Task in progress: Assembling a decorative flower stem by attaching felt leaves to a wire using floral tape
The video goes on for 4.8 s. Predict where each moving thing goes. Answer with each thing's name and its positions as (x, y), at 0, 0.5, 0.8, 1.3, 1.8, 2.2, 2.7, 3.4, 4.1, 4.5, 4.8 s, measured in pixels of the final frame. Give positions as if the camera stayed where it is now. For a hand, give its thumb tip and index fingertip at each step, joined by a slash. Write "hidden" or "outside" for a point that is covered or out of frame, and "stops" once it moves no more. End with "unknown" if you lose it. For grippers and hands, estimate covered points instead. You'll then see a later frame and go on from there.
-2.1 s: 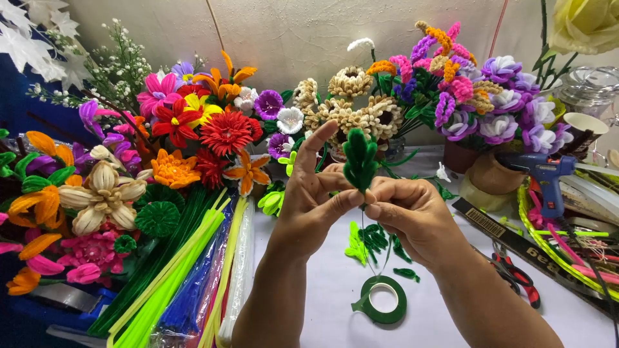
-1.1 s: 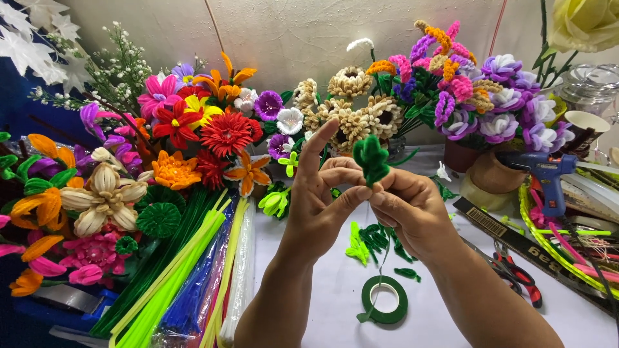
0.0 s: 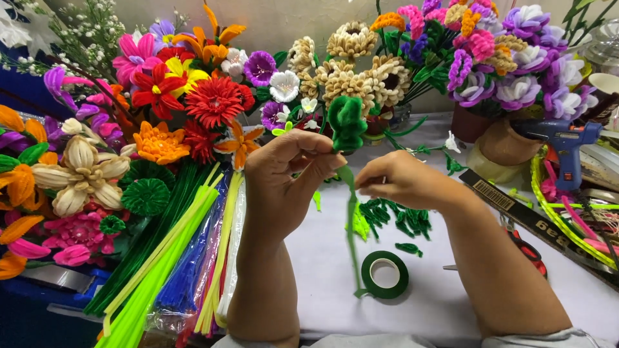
green pipe-cleaner leaf sprig on wire stem: (346, 129) (345, 100) (345, 100) (338, 104) (360, 114) (385, 121) (407, 136) (417, 138) (436, 131) (446, 119) (426, 102)
green floral tape strip: (351, 227) (349, 224) (350, 224) (352, 228) (361, 228) (368, 230) (371, 237) (381, 244) (393, 237) (403, 230) (393, 212)
small green pipe-cleaner leaf: hidden hidden hidden hidden (410, 160) (405, 170) (411, 182) (421, 168) (428, 151) (432, 143) (435, 136)
left hand: (336, 155)/(335, 151) (345, 141)/(345, 137) (346, 141)/(347, 135) (340, 150)/(344, 143) (355, 164)/(357, 155) (373, 173)/(379, 158) (388, 184)/(393, 170) (395, 183)/(391, 147) (403, 173)/(406, 170) (396, 194)/(411, 165) (400, 170)/(403, 142)
right hand: (363, 191)/(355, 188) (369, 217)/(362, 208) (365, 211)/(365, 207) (363, 193)/(360, 191) (439, 148)/(432, 144) (422, 171)/(425, 173) (420, 188)/(420, 188) (411, 185)/(427, 154) (424, 168)/(444, 141) (431, 157)/(453, 132) (425, 146)/(445, 125)

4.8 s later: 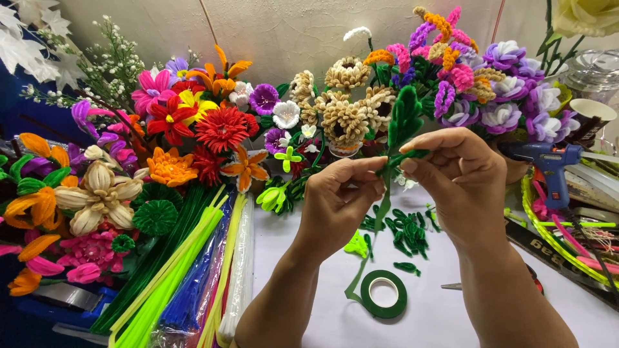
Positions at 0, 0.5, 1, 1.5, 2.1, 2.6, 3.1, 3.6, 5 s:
green pipe-cleaner leaf sprig on wire stem: (401, 128) (415, 135) (416, 135) (419, 133) (415, 133) (408, 134) (388, 128) (396, 126) (431, 128)
green floral tape strip: (377, 224) (373, 235) (373, 235) (377, 237) (374, 235) (371, 237) (363, 242) (406, 233) (420, 231)
small green pipe-cleaner leaf: (410, 157) (419, 157) (419, 155) (419, 154) (411, 158) (408, 160) (387, 148) (394, 147) hidden
left hand: (382, 187)/(384, 162) (387, 187)/(392, 165) (383, 188)/(395, 167) (393, 188)/(397, 165) (386, 179)/(394, 165) (380, 172)/(385, 163) (365, 163)/(353, 137) (376, 166)/(355, 136) (399, 185)/(402, 183)
right hand: (402, 165)/(418, 147) (410, 164)/(423, 149) (410, 165)/(426, 148) (408, 162)/(428, 145) (401, 165)/(421, 152) (397, 171)/(418, 152) (372, 187)/(378, 189) (394, 163)/(391, 158) (416, 162)/(411, 156)

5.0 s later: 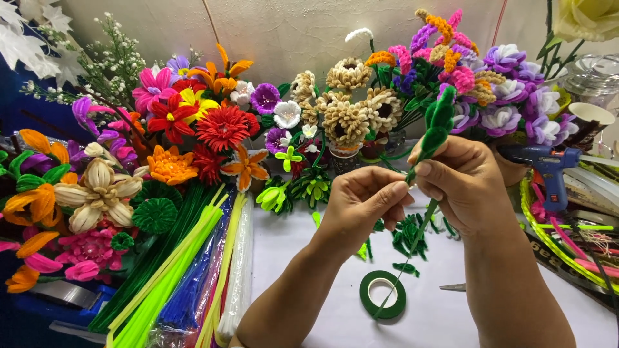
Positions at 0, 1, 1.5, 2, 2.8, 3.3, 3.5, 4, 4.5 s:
green pipe-cleaner leaf sprig on wire stem: (434, 130) (430, 127) (428, 125) (433, 126) (433, 133) (431, 134) (432, 132) (403, 124) (405, 123)
green floral tape strip: (422, 232) (414, 233) (408, 233) (410, 233) (411, 235) (410, 236) (408, 235) (400, 242) (410, 239)
left hand: (402, 186)/(404, 184) (403, 186)/(389, 171) (410, 180)/(399, 175) (403, 182)/(404, 176) (399, 178)/(401, 173) (398, 181)/(403, 179) (398, 177)/(401, 179) (381, 160)/(387, 163) (380, 165)/(385, 169)
right hand: (418, 164)/(413, 158) (411, 157)/(427, 157) (405, 152)/(418, 163) (409, 154)/(415, 159) (404, 160)/(410, 172) (406, 164)/(418, 169) (403, 165)/(417, 166) (378, 175)/(385, 174) (392, 166)/(398, 168)

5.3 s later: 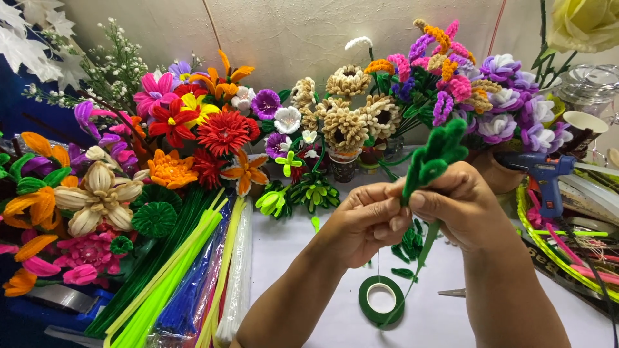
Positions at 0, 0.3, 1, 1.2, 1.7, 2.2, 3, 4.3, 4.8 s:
green pipe-cleaner leaf sprig on wire stem: (432, 159) (422, 137) (407, 141) (415, 153) (410, 135) (421, 146) (366, 159) (392, 138) (415, 134)
green floral tape strip: (427, 246) (417, 243) (414, 251) (423, 251) (407, 243) (400, 244) (400, 260) (399, 248) (405, 243)
left hand: (398, 202)/(401, 209) (396, 186)/(399, 182) (389, 185)/(396, 197) (393, 203)/(407, 207) (390, 177)/(397, 191) (389, 181)/(394, 188) (368, 179)/(361, 144) (379, 186)/(376, 165) (386, 175)/(391, 177)
right hand: (406, 201)/(394, 198) (403, 174)/(405, 174) (399, 184)/(387, 175) (411, 197)/(399, 195) (397, 180)/(396, 174) (393, 181)/(401, 181) (367, 190)/(362, 196) (385, 176)/(385, 182) (389, 171)/(400, 178)

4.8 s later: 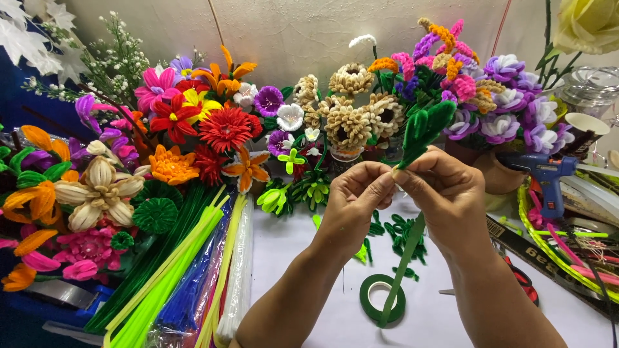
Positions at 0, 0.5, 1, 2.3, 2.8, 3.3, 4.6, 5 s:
green pipe-cleaner leaf sprig on wire stem: (422, 133) (416, 139) (440, 153) (433, 129) (441, 168) (394, 121) (415, 135) (428, 138)
green floral tape strip: (411, 244) (411, 247) (424, 250) (421, 245) (390, 245) (383, 236) (393, 239) (394, 243)
left hand: (392, 175)/(397, 177) (388, 181)/(393, 187) (403, 201)/(404, 206) (401, 186)/(405, 183) (386, 196)/(383, 196) (357, 167)/(361, 169) (380, 171)/(383, 172) (388, 178)/(390, 180)
right hand: (395, 170)/(406, 178) (393, 187)/(399, 184) (413, 196)/(411, 190) (409, 171)/(416, 170) (382, 186)/(367, 184) (377, 218)/(374, 217) (407, 173)/(407, 164) (415, 180)/(417, 170)

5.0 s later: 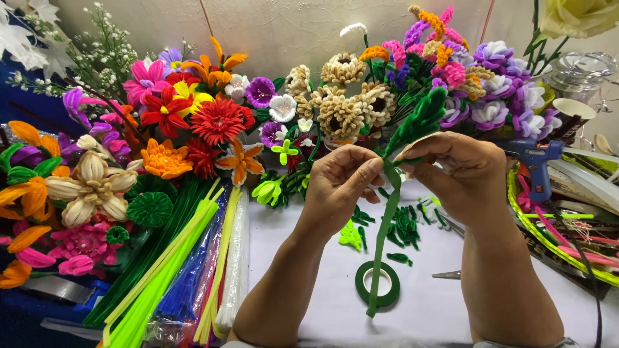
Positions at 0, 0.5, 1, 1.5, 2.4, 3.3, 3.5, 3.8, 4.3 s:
green floral tape strip: (385, 227) (387, 229) (390, 228) (391, 228) (392, 227) (414, 235) (412, 235) (411, 236) (408, 242)
small green pipe-cleaner leaf: (408, 160) (410, 159) (412, 159) (407, 156) (400, 150) (401, 144) stops
right hand: (405, 165)/(406, 155) (402, 163)/(413, 151) (402, 167)/(413, 151) (405, 165)/(413, 153) (394, 166)/(408, 139) (395, 162)/(393, 163) stops

